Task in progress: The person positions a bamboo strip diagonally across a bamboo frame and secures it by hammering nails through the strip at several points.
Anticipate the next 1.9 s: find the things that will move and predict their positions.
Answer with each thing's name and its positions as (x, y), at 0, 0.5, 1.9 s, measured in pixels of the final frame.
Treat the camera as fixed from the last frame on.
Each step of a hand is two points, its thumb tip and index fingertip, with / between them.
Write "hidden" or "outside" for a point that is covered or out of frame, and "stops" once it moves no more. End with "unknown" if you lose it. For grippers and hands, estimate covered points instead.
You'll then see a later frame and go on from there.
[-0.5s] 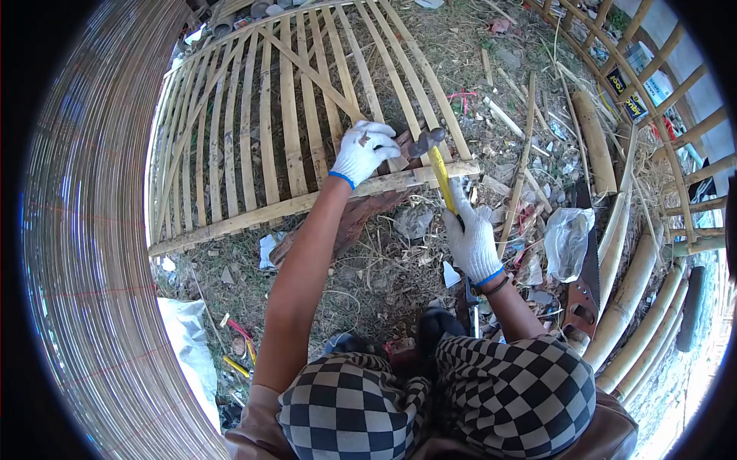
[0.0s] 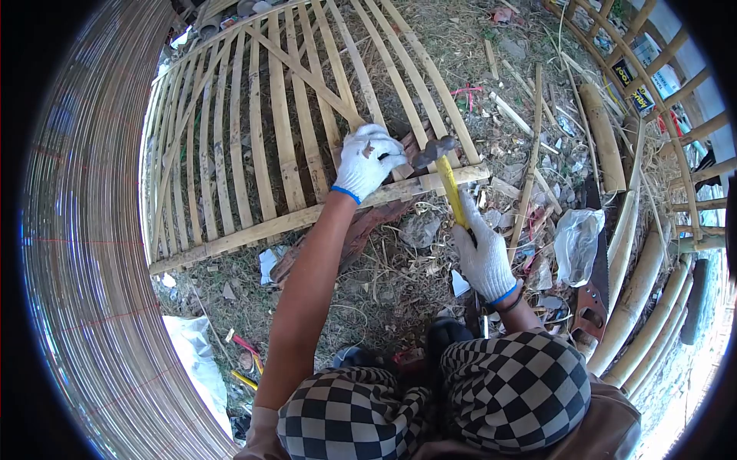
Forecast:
yellow-handled hammer: (447, 176) (447, 142) (443, 164)
right hand: (460, 230)/(465, 195) (458, 210)/(466, 163) (459, 226)/(461, 188)

